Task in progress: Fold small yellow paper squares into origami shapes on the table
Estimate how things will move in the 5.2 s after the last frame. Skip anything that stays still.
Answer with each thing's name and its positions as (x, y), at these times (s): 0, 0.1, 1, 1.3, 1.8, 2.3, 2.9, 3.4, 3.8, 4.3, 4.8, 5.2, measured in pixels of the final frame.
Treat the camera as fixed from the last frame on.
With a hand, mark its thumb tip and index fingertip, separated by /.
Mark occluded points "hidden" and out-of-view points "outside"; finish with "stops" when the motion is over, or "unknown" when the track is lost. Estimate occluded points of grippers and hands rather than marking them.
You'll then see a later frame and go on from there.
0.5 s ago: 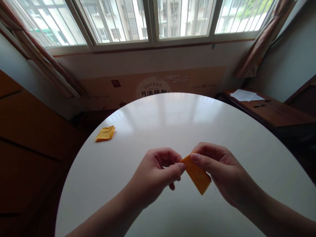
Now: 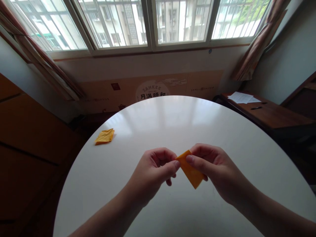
folded yellow paper rectangle: (191, 169) (190, 169) (187, 171) (178, 155) (170, 145) (181, 163) (181, 164) (182, 169) (187, 175) (189, 178) (196, 184) (194, 180)
left hand: (184, 163)/(180, 167) (184, 163)/(179, 167) (180, 156)/(178, 163) (172, 146)/(170, 152) (162, 139)/(161, 143) (177, 156)/(176, 160) (179, 154)/(175, 155) (180, 157)/(177, 162) (184, 161)/(180, 165) (186, 165)/(182, 171) (192, 176)/(189, 181) (190, 174)/(189, 182)
right hand: (185, 157)/(187, 166) (185, 158)/(187, 166) (178, 162)/(181, 169) (182, 156)/(181, 161) (190, 141)/(188, 147) (182, 165)/(180, 159) (179, 159)/(184, 166) (181, 158)/(180, 163) (182, 159)/(187, 172) (185, 162)/(187, 170) (190, 161)/(194, 173) (190, 166)/(191, 173)

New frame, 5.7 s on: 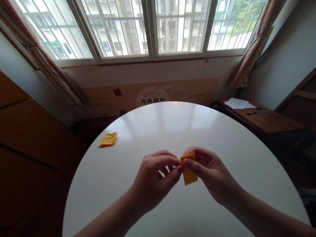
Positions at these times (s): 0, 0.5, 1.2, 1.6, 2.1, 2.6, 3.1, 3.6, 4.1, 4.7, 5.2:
folded yellow paper rectangle: (189, 170) (190, 175) (193, 178) (193, 177) (193, 177) (194, 177) (193, 177) (193, 176) (194, 174) (193, 171) (191, 172)
left hand: (184, 168)/(187, 174) (176, 163)/(179, 162) (179, 169)/(183, 165) (179, 169)/(183, 165) (178, 168)/(182, 164) (177, 168)/(182, 164) (178, 168)/(182, 166) (178, 165)/(183, 165) (175, 160)/(179, 160) (179, 161)/(181, 163) (182, 162)/(179, 165)
right hand: (184, 163)/(183, 164) (182, 163)/(180, 168) (180, 168)/(183, 174) (180, 168)/(182, 174) (180, 166)/(181, 173) (181, 167)/(182, 174) (181, 166)/(182, 173) (181, 166)/(187, 175) (182, 163)/(187, 171) (184, 159)/(187, 167) (181, 160)/(185, 170)

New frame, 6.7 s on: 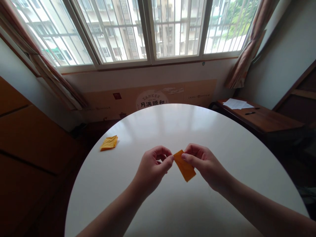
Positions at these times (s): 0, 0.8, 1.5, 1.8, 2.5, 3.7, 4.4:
folded yellow paper rectangle: (185, 166) (183, 173) (178, 172) (175, 170) (170, 160) (180, 170) (182, 171)
left hand: (176, 157)/(173, 160) (180, 158)/(174, 166) (178, 157)/(172, 164) (176, 155)/(170, 162) (167, 148)/(165, 153) (180, 158)/(176, 165) (181, 159)/(180, 165)
right hand: (181, 155)/(185, 162) (176, 165)/(179, 165) (181, 171)/(183, 173) (182, 173)/(183, 176) (182, 163)/(175, 147) (180, 155)/(183, 165) (180, 158)/(180, 163)

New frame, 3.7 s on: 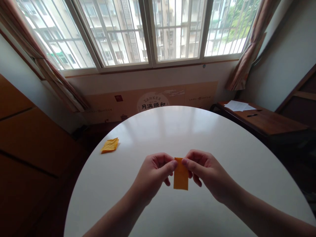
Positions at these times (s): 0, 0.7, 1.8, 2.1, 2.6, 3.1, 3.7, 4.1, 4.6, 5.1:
folded yellow paper rectangle: (181, 174) (183, 175) (180, 163) (183, 162) (180, 166) (178, 171) (179, 165) (176, 165) (177, 167) (176, 162)
left hand: (181, 162)/(178, 169) (183, 163)/(181, 169) (179, 162)/(176, 165) (175, 164)/(175, 166) (177, 163)/(174, 169) (177, 164)/(175, 169) (179, 164)/(178, 165) (176, 157)/(177, 167) (177, 162)/(176, 164) (171, 155)/(169, 159)
right hand: (181, 159)/(185, 169) (181, 162)/(181, 167) (185, 158)/(188, 162) (181, 165)/(181, 163) (181, 168)/(182, 168) (179, 167)/(179, 169) (181, 162)/(181, 165) (179, 161)/(178, 167) (178, 162)/(176, 167) (180, 158)/(176, 162)

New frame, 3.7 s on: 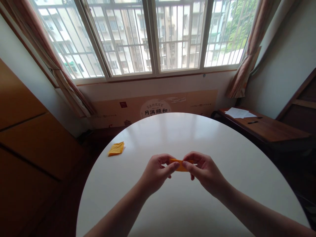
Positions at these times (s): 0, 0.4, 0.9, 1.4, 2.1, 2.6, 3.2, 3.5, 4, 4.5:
folded yellow paper rectangle: (181, 165) (178, 165) (179, 167) (178, 163) (175, 159) (175, 161) (178, 158) (181, 152) (173, 165) (177, 168)
left hand: (181, 163)/(179, 166) (178, 158)/(179, 167) (179, 162)/(177, 165) (174, 156)/(172, 160) (176, 165)/(177, 166) (179, 171)/(179, 171) (174, 166)/(172, 166) (168, 155)/(165, 157) (176, 164)/(173, 167) (177, 167)/(174, 171)
right hand: (182, 162)/(182, 165) (181, 161)/(180, 167) (180, 162)/(178, 168) (181, 159)/(178, 163) (180, 160)/(176, 161) (180, 170)/(176, 170) (183, 165)/(179, 165) (185, 160)/(182, 159) (179, 167)/(180, 170) (180, 162)/(180, 164)

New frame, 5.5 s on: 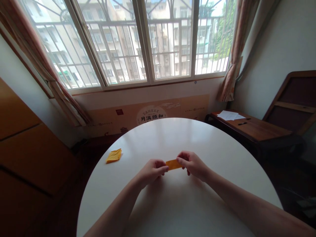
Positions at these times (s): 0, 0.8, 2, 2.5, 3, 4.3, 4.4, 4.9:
folded yellow paper rectangle: (173, 165) (172, 169) (166, 174) (170, 180) (171, 179) (175, 170) (176, 171) (177, 176)
left hand: (170, 168)/(168, 172) (169, 165)/(167, 170) (165, 162)/(163, 166) (159, 157)/(158, 159) (159, 154)/(158, 158) (175, 179)/(180, 181) (176, 181)/(181, 185) (170, 188)/(180, 188)
right hand: (176, 160)/(176, 163) (174, 164)/(177, 168) (174, 177)/(171, 178) (178, 186)/(174, 185) (178, 186)/(173, 184) (180, 179)/(177, 179) (180, 180)/(178, 179) (184, 182)/(180, 185)

